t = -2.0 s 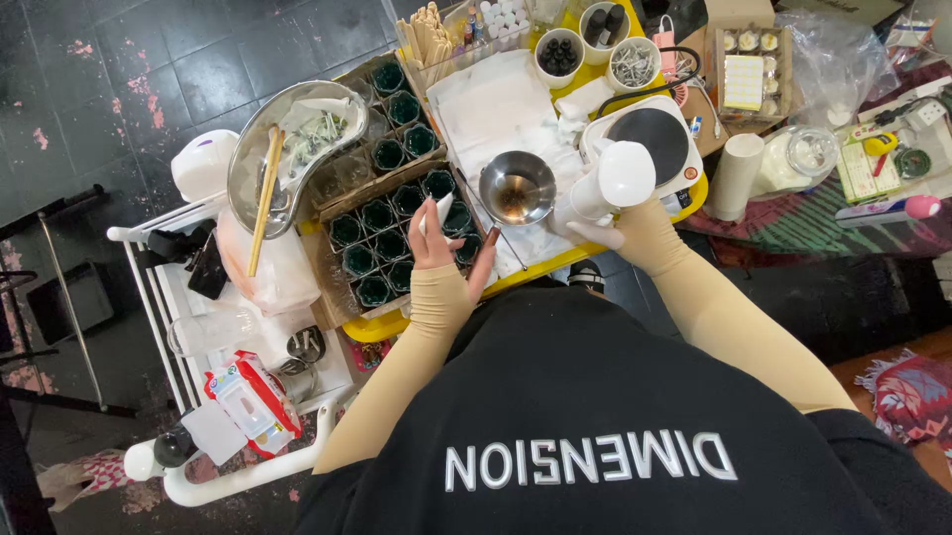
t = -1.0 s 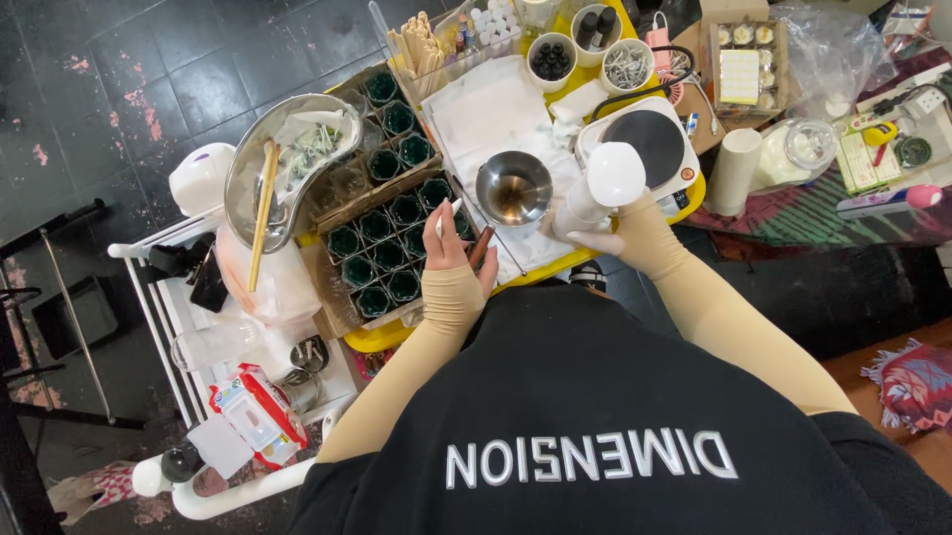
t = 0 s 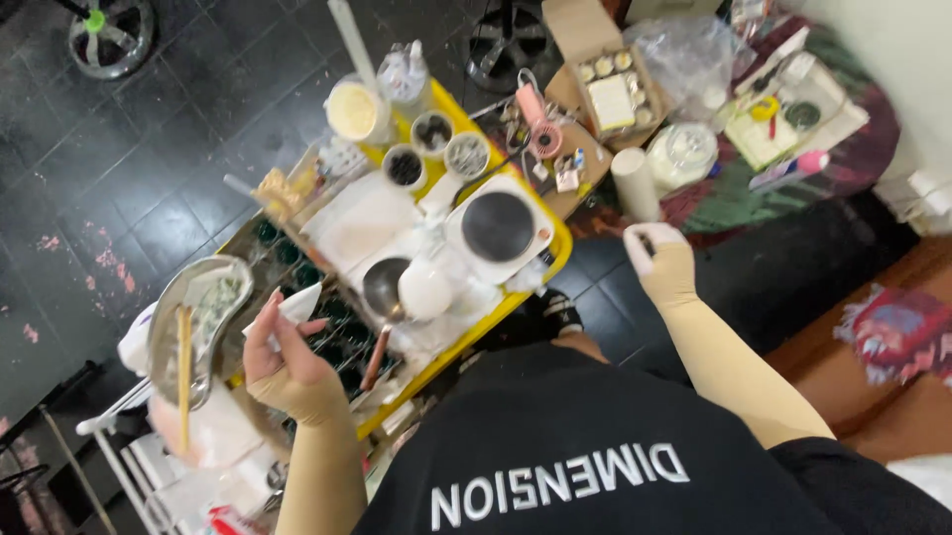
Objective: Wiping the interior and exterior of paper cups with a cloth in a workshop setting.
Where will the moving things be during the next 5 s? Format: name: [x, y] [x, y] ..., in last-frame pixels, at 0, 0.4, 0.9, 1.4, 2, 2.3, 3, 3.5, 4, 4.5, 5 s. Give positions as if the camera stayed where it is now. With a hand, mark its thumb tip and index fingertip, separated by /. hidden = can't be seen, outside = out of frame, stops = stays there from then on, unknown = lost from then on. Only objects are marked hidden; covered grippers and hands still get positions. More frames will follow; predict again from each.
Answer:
stack of paper cups: [635, 186] [623, 195] [633, 205] [657, 213] [635, 67] [355, 230] [359, 289] [325, 287] [335, 290] [373, 284] [325, 325]
clear plastic cup sleeve: [635, 186] [623, 195] [633, 205] [657, 213] [635, 67] [355, 230] [359, 289] [336, 255] [348, 266] [373, 284] [307, 366]
white wiping cloth: [295, 306] [316, 296] [328, 288] [322, 276] [275, 272] hidden hidden hidden hidden hidden hidden
left hand: [278, 321]/[273, 301] [300, 305]/[296, 286] [315, 293]/[311, 277] [305, 284]/[302, 265] [267, 300]/[249, 261] [167, 370]/[216, 265] [344, 376]/[336, 315] [293, 411]/[302, 324] [316, 397]/[318, 321] [326, 398]/[341, 321] [258, 433]/[321, 330]
right hand: [629, 235]/[630, 232] [610, 216]/[620, 205] [635, 213]/[630, 198] [675, 222]/[670, 218] [729, 114]/[748, 112] [495, 238]/[510, 240] [389, 260]/[462, 110] [297, 369]/[299, 297] [309, 354]/[321, 249] [326, 358]/[323, 278] [291, 436]/[269, 335]

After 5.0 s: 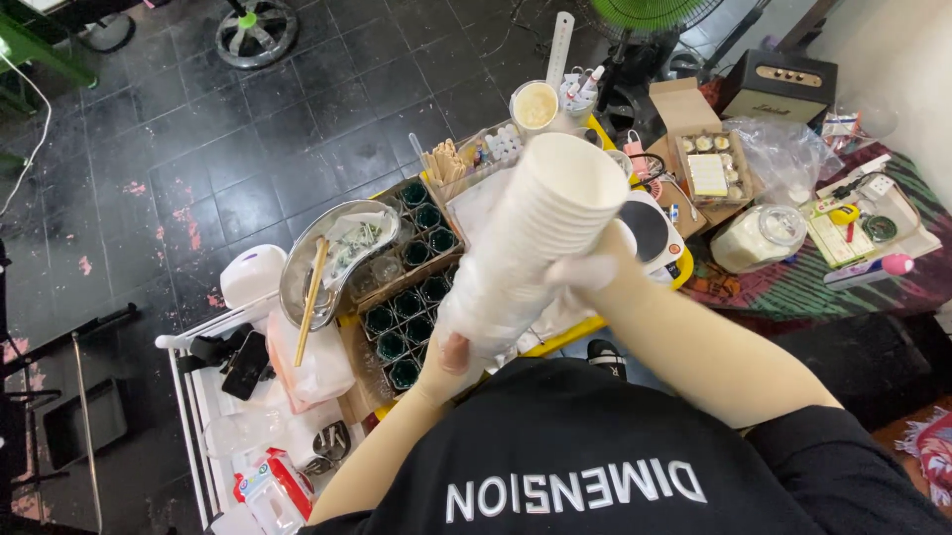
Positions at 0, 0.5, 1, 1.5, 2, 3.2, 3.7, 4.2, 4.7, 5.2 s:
stack of paper cups: [528, 250] [533, 254] [538, 256] [501, 305] [441, 313] [474, 309] [520, 295] [487, 281] [511, 281] [462, 307]
short stack of paper cups: hidden hidden hidden [671, 126] [560, 110] [513, 165] stops
clear plastic cup sleeve: [506, 282] [489, 314] [499, 311] [502, 305] [442, 316] [476, 313] [522, 294] [490, 281] [512, 291] [470, 315]
left hand: [454, 335]/[482, 277] [446, 343]/[488, 288] [447, 338]/[492, 302] [444, 339]/[489, 309] [412, 374]/[434, 321] [457, 361]/[461, 325] [469, 338]/[491, 287] [414, 299]/[451, 287] [454, 319]/[464, 284] [495, 349]/[455, 273]
right hand: [501, 328]/[484, 252] [537, 319]/[513, 184] [554, 302]/[534, 218] [611, 216]/[629, 79] [555, 179]/[534, 118] [537, 196]/[527, 128] [644, 226]/[636, 199] [528, 324]/[543, 285] [501, 348]/[471, 284] [505, 372]/[462, 286]

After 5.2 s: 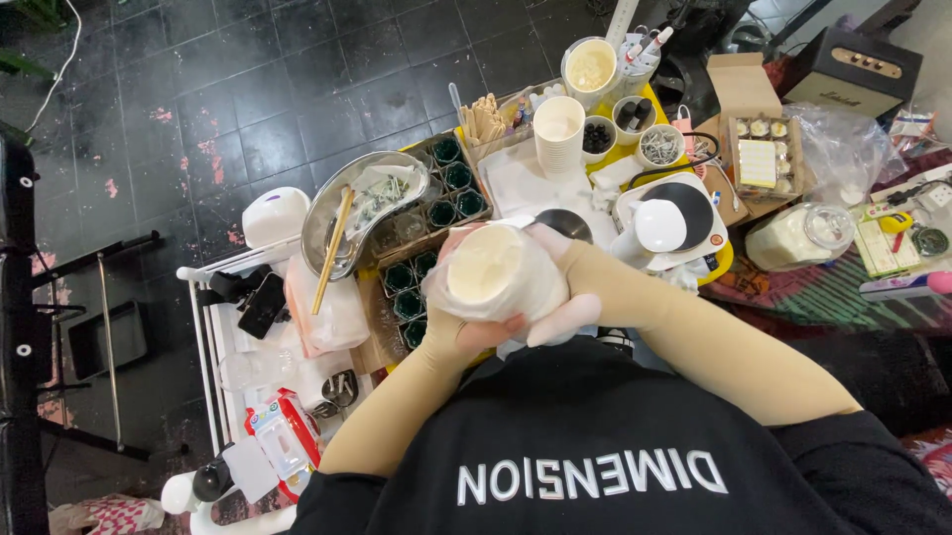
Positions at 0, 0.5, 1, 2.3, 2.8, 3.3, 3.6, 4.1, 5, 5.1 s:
stack of paper cups: [495, 273] [481, 290] [447, 259] [457, 281] [461, 282] [449, 278] [459, 282] [463, 283] [452, 278] [454, 276]
clear plastic cup sleeve: [503, 282] [498, 298] [476, 275] [472, 287] [497, 285] [476, 291] [483, 289] [495, 298] [523, 275] [522, 271]
left hand: [524, 320]/[491, 238] [519, 335]/[464, 237] [484, 306]/[462, 240] [486, 316]/[460, 244] [495, 311]/[470, 248] [494, 325]/[469, 250] [497, 322]/[473, 266] [496, 318]/[473, 263] [479, 314]/[463, 268] [486, 311]/[463, 256]
right hand: [534, 343]/[497, 252] [530, 339]/[498, 264] [535, 328]/[521, 295] [523, 328]/[504, 290] [540, 317]/[516, 233] [526, 341]/[501, 278] [533, 299]/[533, 285] [539, 323]/[503, 241] [569, 296]/[525, 251] [568, 286]/[531, 260]

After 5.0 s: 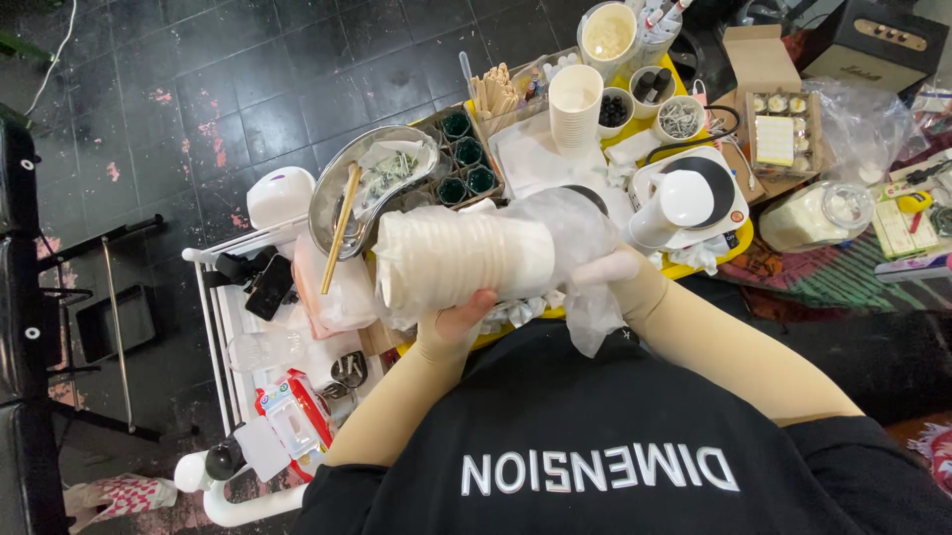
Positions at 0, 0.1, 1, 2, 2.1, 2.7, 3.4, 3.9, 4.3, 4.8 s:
stack of paper cups: [463, 259] [465, 257] [469, 252] [475, 253] [468, 251] [467, 250] [473, 249] [464, 258] [422, 281] [333, 432]
clear plastic cup sleeve: [535, 256] [534, 252] [524, 262] [552, 282] [547, 278] [561, 284] [567, 288] [569, 293] [559, 276] [447, 182]
white wiping cloth: hidden hidden hidden hidden hidden hidden hidden [510, 223] [427, 295] [335, 376]
left hand: [490, 296]/[473, 248] [498, 293]/[473, 236] [507, 293]/[486, 226] [524, 302]/[496, 220] [515, 291]/[489, 218] [461, 277]/[515, 228] [526, 302]/[499, 235] [526, 312]/[485, 223] [490, 315]/[430, 237] [393, 423]/[317, 389]
right hand: [583, 277]/[537, 231] [582, 267]/[543, 241] [551, 264]/[540, 248] [543, 280]/[526, 277] [539, 311]/[503, 259] [551, 276]/[533, 262] [542, 316]/[507, 242] [542, 284]/[532, 277] [551, 258]/[525, 245] [458, 268]/[429, 241]

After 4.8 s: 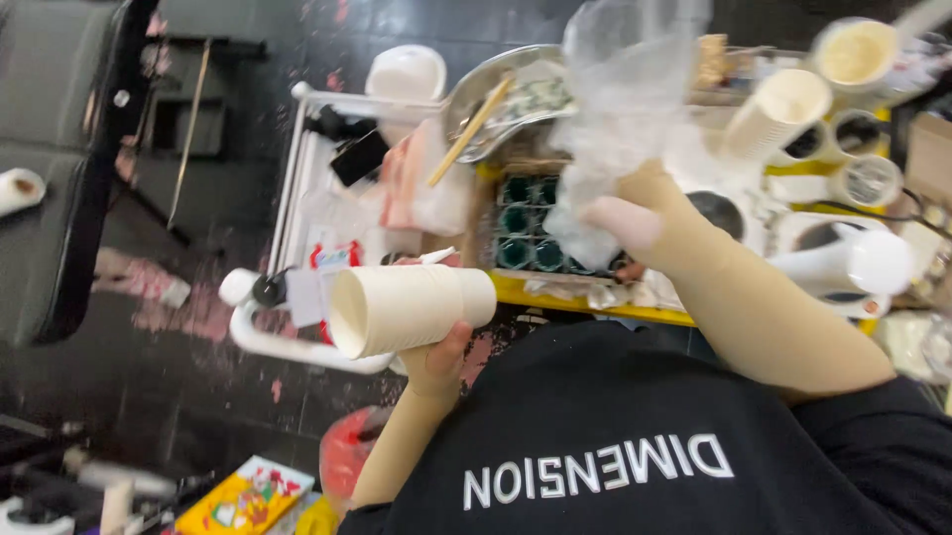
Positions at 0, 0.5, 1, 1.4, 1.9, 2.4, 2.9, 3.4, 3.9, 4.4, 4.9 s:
stack of paper cups: [409, 306] [305, 377] [300, 371] [311, 332] [491, 243] [724, 256] [849, 202] [893, 43] [766, 81] [794, 99] [794, 99]
clear plastic cup sleeve: [625, 119] [316, 131] [342, 213] stops
white wiping cloth: [431, 257] [306, 328] [301, 327] [320, 289] [485, 249] [710, 194] [788, 121] [573, 201] [506, 240] [583, 221] [750, 261]
left hand: [467, 324]/[408, 261] [335, 375]/[289, 341] [329, 366]/[293, 338] [346, 332]/[296, 297] [530, 296]/[504, 220] [715, 293]/[706, 182] [822, 277]/[816, 118] [609, 236]/[554, 178] [535, 261]/[486, 220] [573, 231]/[578, 198] [693, 240]/[727, 178]
right hand: [593, 211]/[576, 171] [350, 172]/[352, 133] [368, 224]/[385, 213] [381, 208]/[368, 200] [544, 240]/[526, 155] [722, 329]/[760, 203] [918, 235]/[858, 171] outside/[900, 9] [818, 42]/[810, 23] outside [849, 342]/[900, 282]

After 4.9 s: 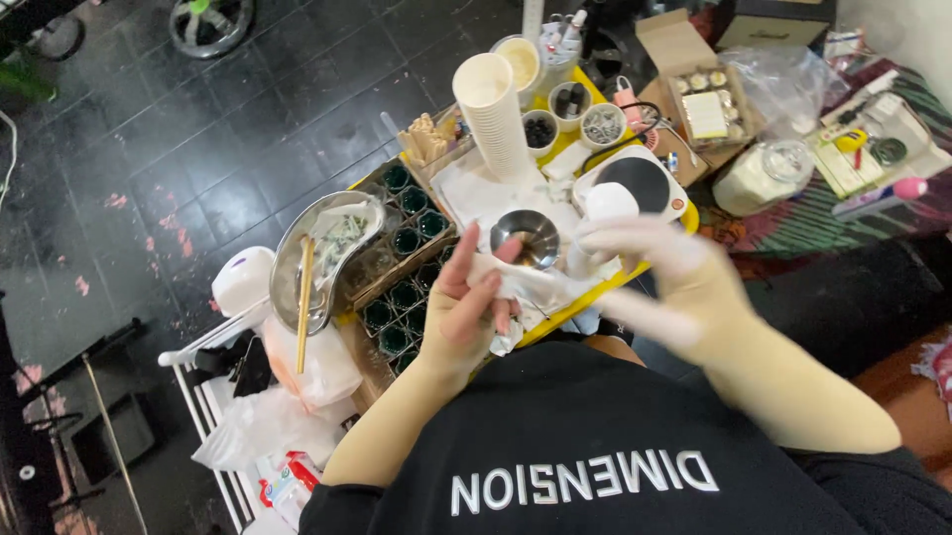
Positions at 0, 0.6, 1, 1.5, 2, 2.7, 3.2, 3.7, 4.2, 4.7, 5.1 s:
white spray bottle: [604, 213] [604, 213] [604, 213] [604, 213] [604, 213] [603, 235] [623, 243] [641, 228] stops
white wiping cloth: [521, 282] [747, 227] [777, 197] [723, 237] [711, 254] [603, 267] [608, 276] [644, 231] [682, 177] [570, 257] [554, 251]
single white paper cup: hidden [495, 97] [491, 96] [490, 89] [496, 157] [544, 206] [583, 189] [559, 183] [546, 241] [532, 268] [521, 266]
left hand: [491, 283]/[474, 228] [513, 150]/[497, 116] [508, 124]/[505, 120] [509, 115]/[494, 117] [524, 183]/[507, 189] [549, 236]/[540, 187] [568, 225]/[582, 162] [574, 208]/[526, 148] [567, 267]/[509, 213] [526, 276]/[518, 232] [524, 297]/[487, 232]
right hand: [606, 302]/[592, 246] [762, 216]/[739, 192] [802, 177]/[776, 162] [732, 214]/[711, 215] [697, 243]/[671, 240] [582, 271]/[576, 201] [588, 275]/[586, 227] [632, 276]/[614, 181] [696, 186]/[688, 126] [575, 295]/[533, 287] [565, 295]/[525, 281]

